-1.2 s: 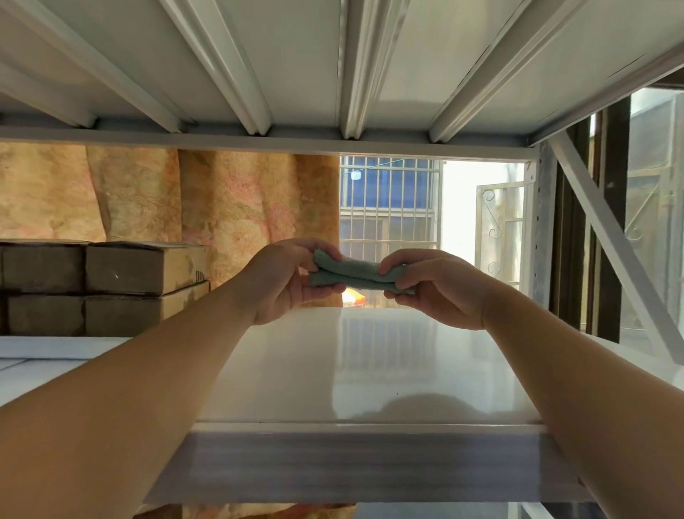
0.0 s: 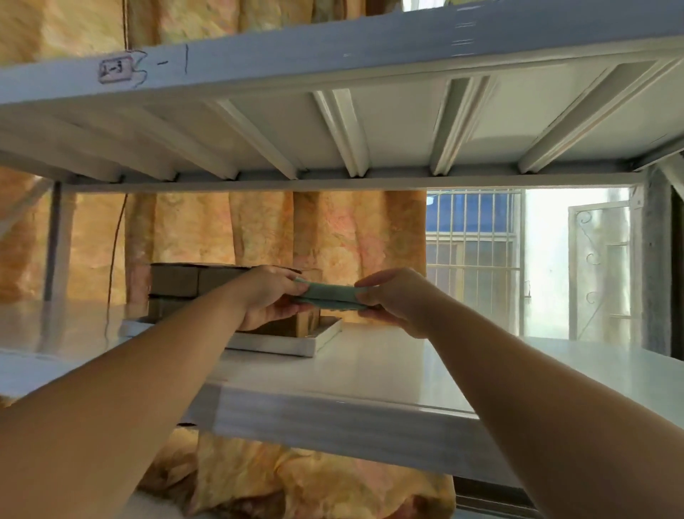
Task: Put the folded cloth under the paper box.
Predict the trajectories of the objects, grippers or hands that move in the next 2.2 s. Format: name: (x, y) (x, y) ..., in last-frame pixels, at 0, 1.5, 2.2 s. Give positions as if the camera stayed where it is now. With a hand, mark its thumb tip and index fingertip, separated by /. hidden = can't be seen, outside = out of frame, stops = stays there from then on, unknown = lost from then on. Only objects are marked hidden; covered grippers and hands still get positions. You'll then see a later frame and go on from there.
folded green cloth: (330, 296) (263, 331) (272, 329)
left hand: (310, 288)/(315, 284) (231, 316)/(248, 324) (249, 296)/(262, 289)
right hand: (356, 299)/(351, 290) (292, 330)/(318, 332) (322, 313)/(315, 314)

